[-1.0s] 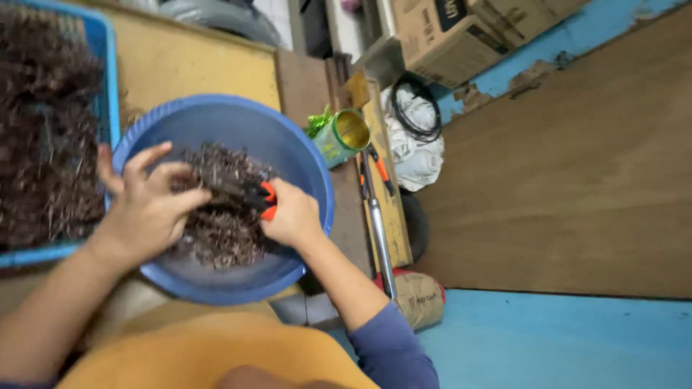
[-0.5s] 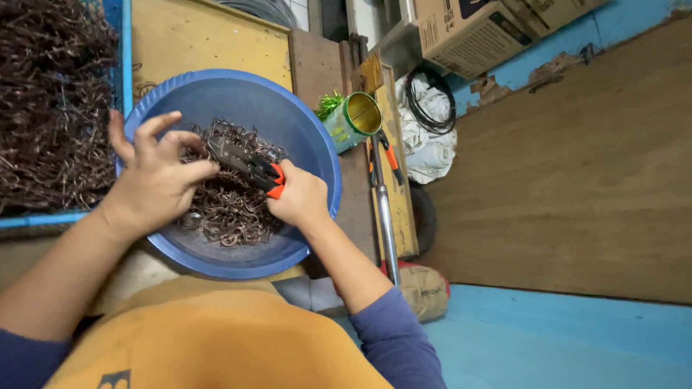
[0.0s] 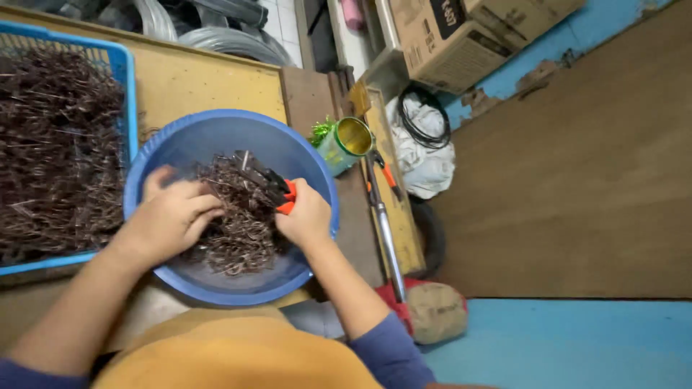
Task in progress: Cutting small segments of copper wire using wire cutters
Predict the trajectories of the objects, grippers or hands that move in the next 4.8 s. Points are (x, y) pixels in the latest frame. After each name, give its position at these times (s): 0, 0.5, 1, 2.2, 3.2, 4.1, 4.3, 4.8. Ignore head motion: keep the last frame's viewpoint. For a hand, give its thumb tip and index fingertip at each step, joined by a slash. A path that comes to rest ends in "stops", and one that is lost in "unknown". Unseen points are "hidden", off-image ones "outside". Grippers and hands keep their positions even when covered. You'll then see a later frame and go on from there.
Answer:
orange-handled wire cutters: (276, 190) (281, 185) (270, 188) (277, 187) (272, 192) (265, 198) (265, 197) (255, 199)
left hand: (218, 212)/(217, 211) (237, 204)/(233, 191) (204, 217)/(201, 199) (190, 204)/(218, 183) (91, 202)/(68, 169) (91, 207)/(52, 180) (92, 205)/(53, 184) (80, 207)/(46, 193)
right hand: (281, 209)/(288, 192) (288, 202)/(293, 186) (276, 201)/(280, 193) (284, 204)/(290, 183) (286, 205)/(283, 182) (281, 207)/(283, 208) (279, 203)/(283, 204) (273, 206)/(276, 207)

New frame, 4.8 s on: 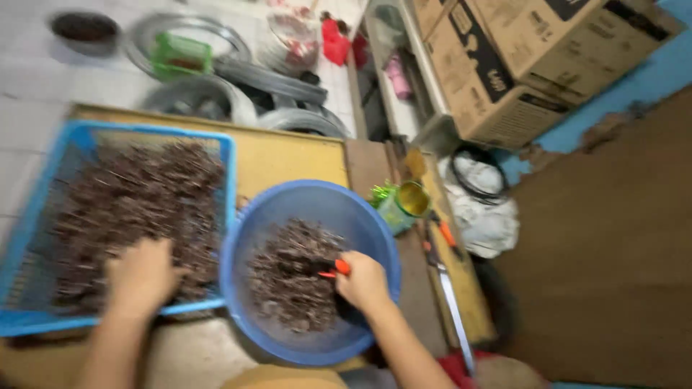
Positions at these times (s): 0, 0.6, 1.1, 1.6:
orange-handled wire cutters: (327, 267) (325, 267) (325, 267) (347, 245)
left hand: (188, 273)/(165, 261) (191, 267)/(174, 251) (174, 244)/(169, 240) (250, 245)/(257, 241)
right hand: (343, 274)/(345, 275) (343, 275)/(348, 277) (345, 275)/(349, 276) (352, 253)/(364, 264)

